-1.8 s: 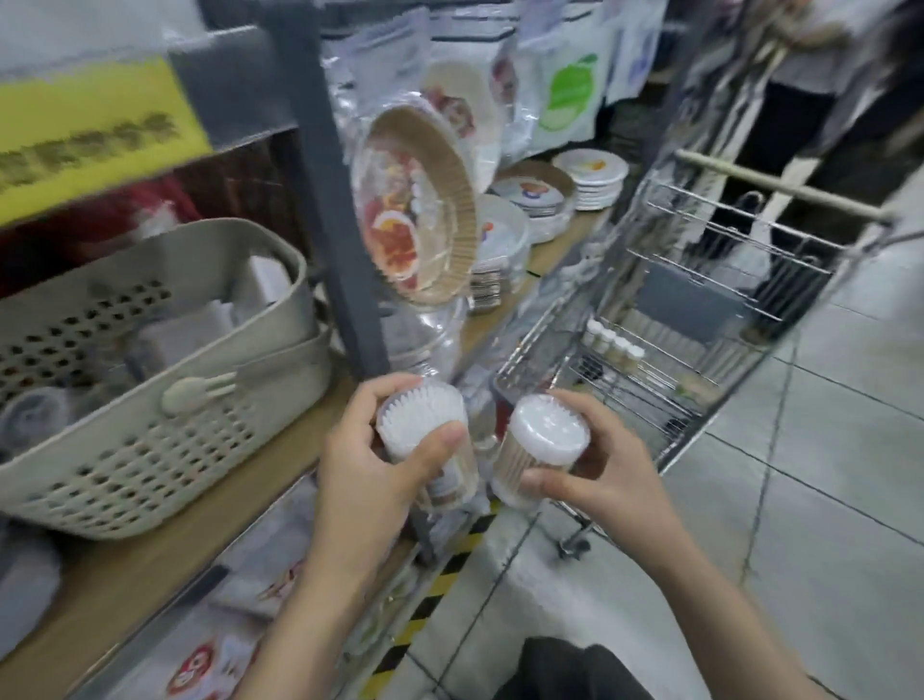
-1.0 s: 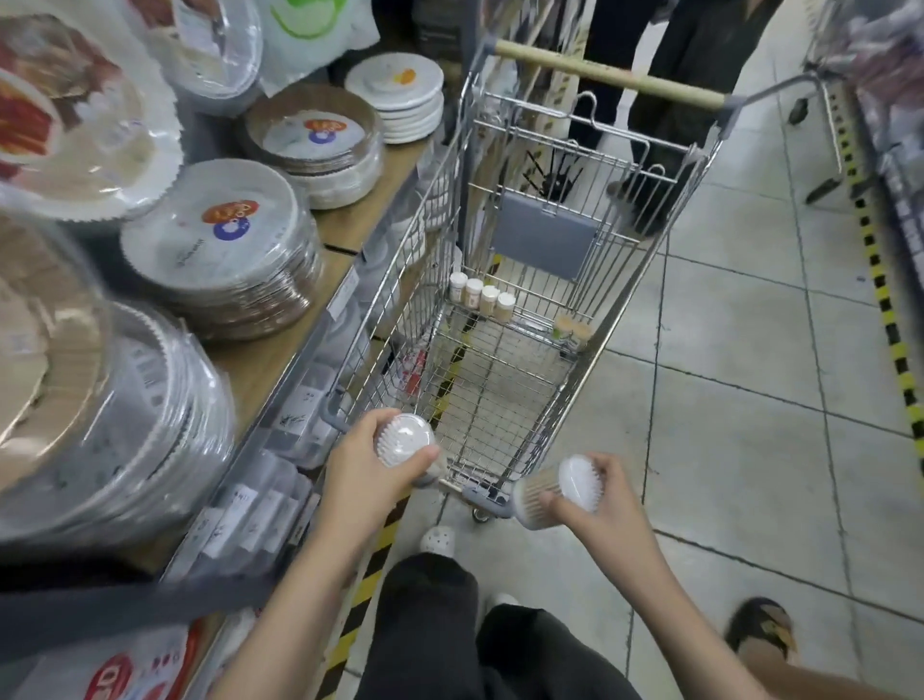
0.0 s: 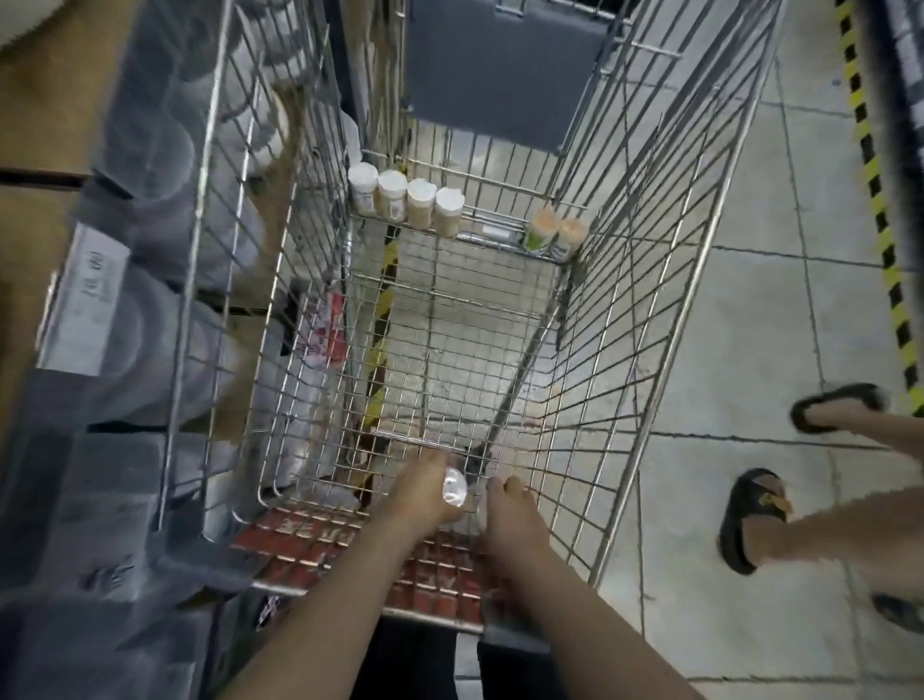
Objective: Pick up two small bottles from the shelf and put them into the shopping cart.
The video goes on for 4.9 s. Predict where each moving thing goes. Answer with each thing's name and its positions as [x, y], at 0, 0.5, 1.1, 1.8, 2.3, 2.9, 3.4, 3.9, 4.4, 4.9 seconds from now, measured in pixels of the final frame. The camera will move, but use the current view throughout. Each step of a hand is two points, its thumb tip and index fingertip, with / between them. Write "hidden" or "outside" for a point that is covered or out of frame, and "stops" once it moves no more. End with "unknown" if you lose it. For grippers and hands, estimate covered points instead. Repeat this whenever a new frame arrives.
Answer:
round cotton swab jar: [453, 488] [457, 513] [457, 510] [459, 519] [459, 519] hidden hidden hidden hidden hidden
round cotton swab jar: [495, 483] [491, 510] [491, 513] [507, 531] [507, 531] hidden hidden hidden hidden hidden
left hand: [461, 517]/[460, 467] [451, 513]/[462, 481] [450, 507]/[452, 472] [394, 590]/[388, 535] outside unknown
right hand: [478, 514]/[488, 485] [495, 514]/[499, 491] [506, 514]/[505, 479] [545, 572]/[523, 518] outside unknown

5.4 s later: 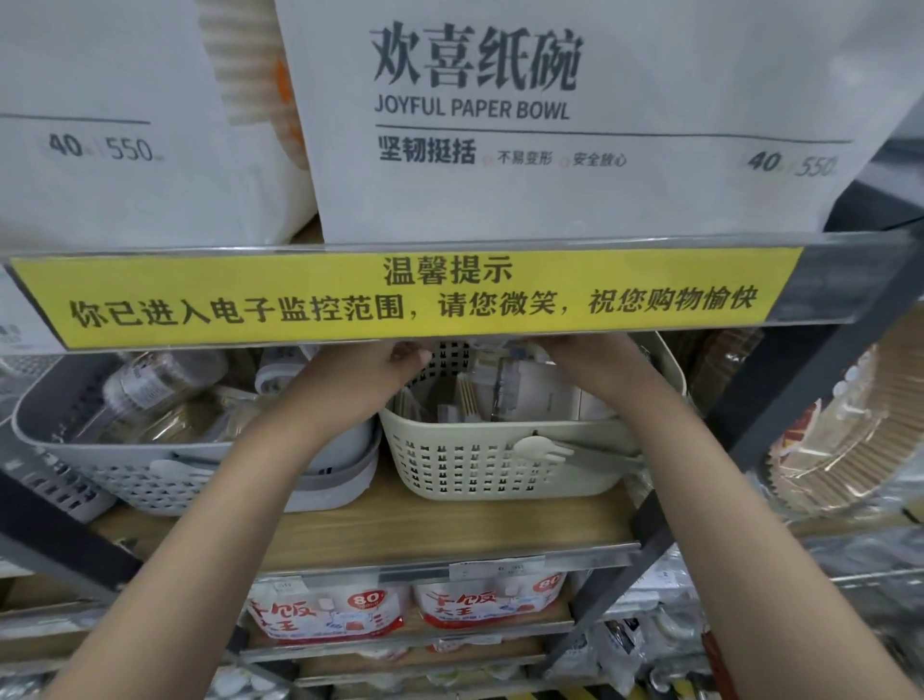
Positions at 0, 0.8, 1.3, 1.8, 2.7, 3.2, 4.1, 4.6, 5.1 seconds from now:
white plastic toothpick bottle: [528, 351] [560, 347] [564, 348] [568, 348] [585, 347] [584, 347] [599, 378] [614, 407] outside
twin-lid toothpick box: [531, 391] [531, 391] [531, 391] [531, 391] [563, 395] [486, 368] [551, 364] [471, 390] [847, 669]
left hand: [428, 346]/[436, 334] [468, 398]/[457, 390] unknown
right hand: [525, 334]/[518, 330] [572, 315]/[572, 301] unknown

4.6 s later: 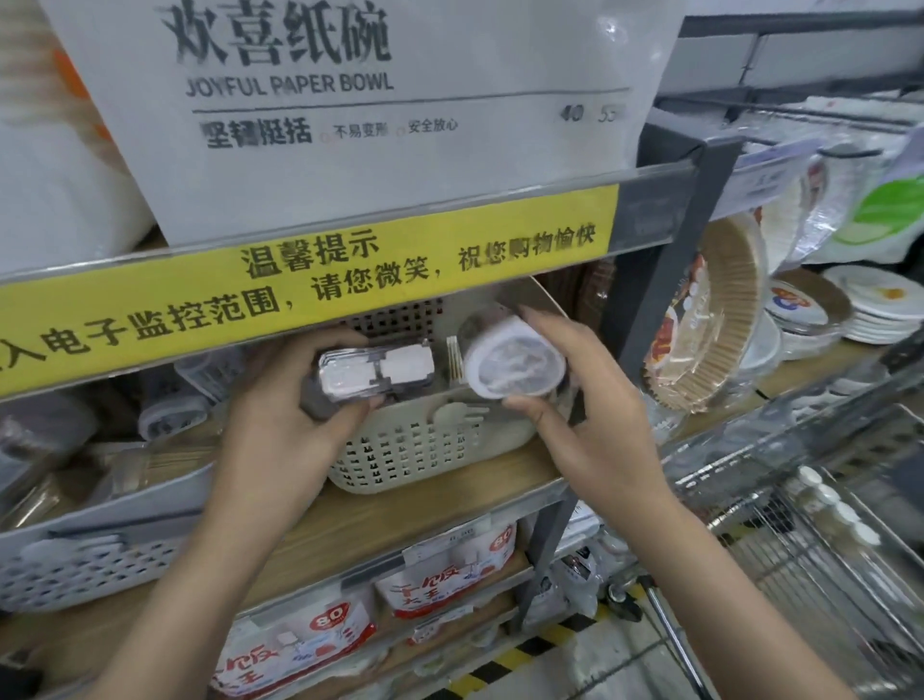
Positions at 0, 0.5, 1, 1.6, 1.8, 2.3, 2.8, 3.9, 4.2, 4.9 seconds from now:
white plastic toothpick bottle: [508, 355] [810, 584] outside [873, 582] [777, 559] [675, 536] hidden [669, 533] stops
twin-lid toothpick box: [375, 372] [701, 505] [842, 559] [772, 484] [750, 472] [711, 477] [737, 488] [883, 647] [899, 654] [916, 653]
left hand: [376, 396]/[366, 339] [705, 548]/[681, 485] [833, 584]/[808, 536] [769, 499]/[753, 477] [746, 484]/[731, 463] [711, 495]/[696, 471] [729, 510]/[734, 481] [752, 467]/[753, 432] [778, 461]/[772, 428] [764, 464]/[759, 429]
right hand: [507, 385]/[525, 308] [804, 611]/[853, 571] outside [858, 570]/[888, 577] [767, 551]/[787, 554] [668, 532]/[673, 527] [720, 535]/[721, 519] [891, 654]/[907, 671] [910, 667]/outside [880, 660]/outside

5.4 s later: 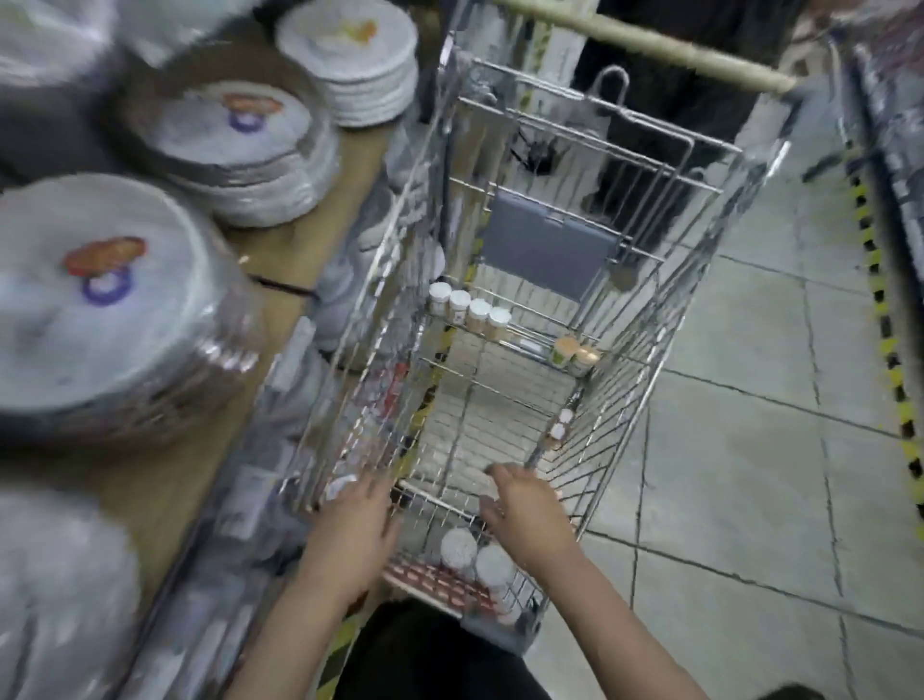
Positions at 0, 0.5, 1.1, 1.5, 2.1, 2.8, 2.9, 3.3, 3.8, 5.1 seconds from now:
left hand: [400, 503]/[397, 462] outside unknown
right hand: [479, 488]/[480, 462] outside unknown

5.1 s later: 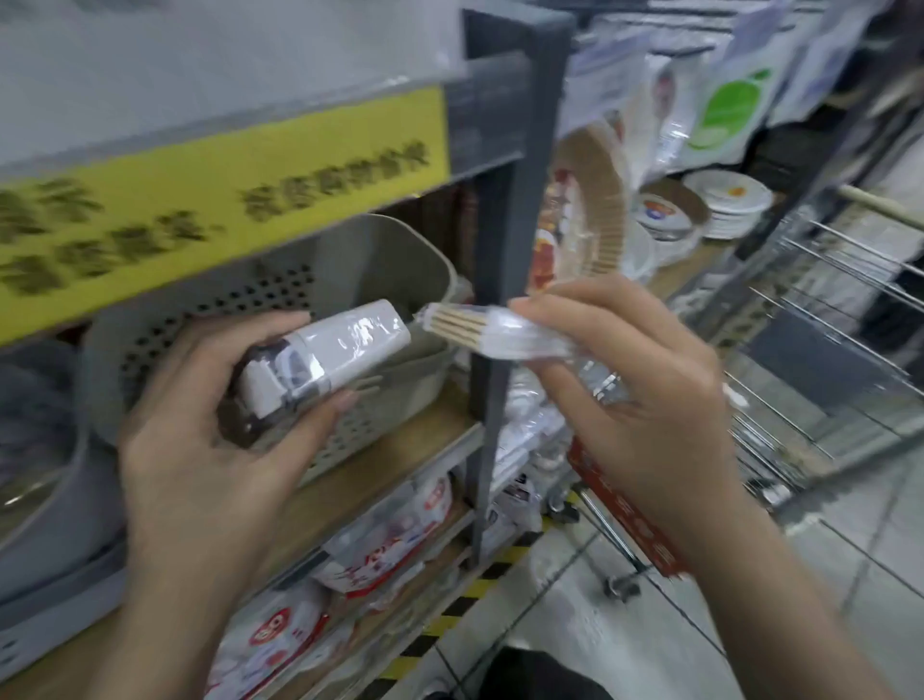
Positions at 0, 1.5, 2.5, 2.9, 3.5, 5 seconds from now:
twin-lid toothpick box: [321, 361] [756, 421] [769, 484] stops
flat pack of cotton swabs: [494, 331] [891, 465] [823, 455] [817, 460] [783, 459] [625, 499]
left hand: [378, 405]/[337, 318] [756, 421]/[752, 405] [769, 485]/[768, 480] [758, 492]/[757, 482] [672, 435]/[673, 433] [632, 454]/[629, 463]
right hand: [556, 342]/[542, 295] [880, 480]/[894, 453] [816, 463]/[826, 447] [813, 464]/[814, 453] [779, 469]/[781, 455] [634, 497]/[633, 488]

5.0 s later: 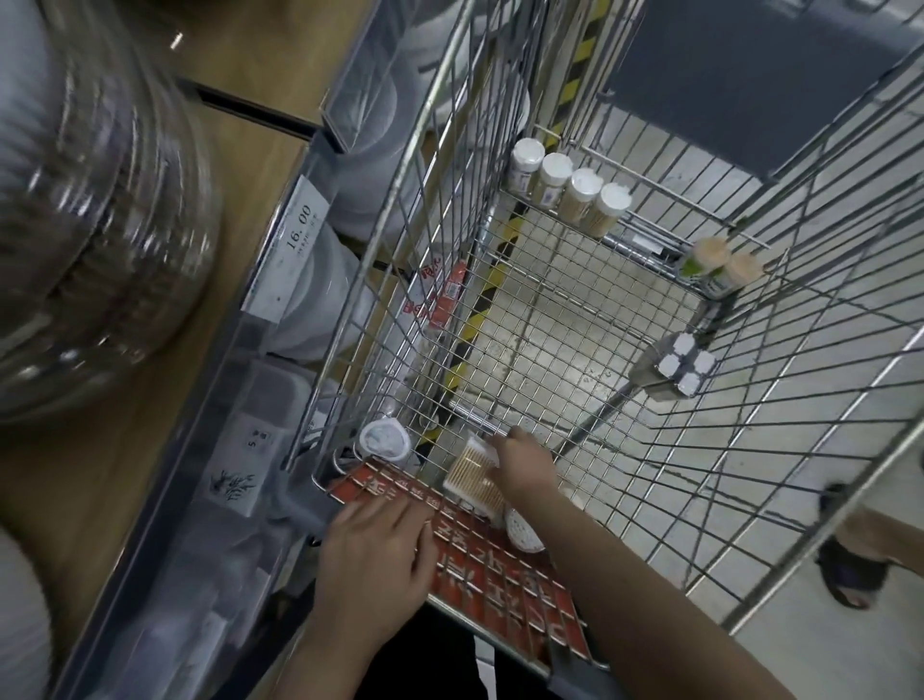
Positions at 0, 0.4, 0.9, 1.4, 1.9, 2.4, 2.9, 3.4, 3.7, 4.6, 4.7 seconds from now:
left hand: [425, 529]/[429, 532] [430, 521]/[431, 528] [431, 692]/[424, 631] outside unknown
right hand: [490, 467]/[488, 439] [551, 493]/[547, 482] outside/[633, 659] outside unknown

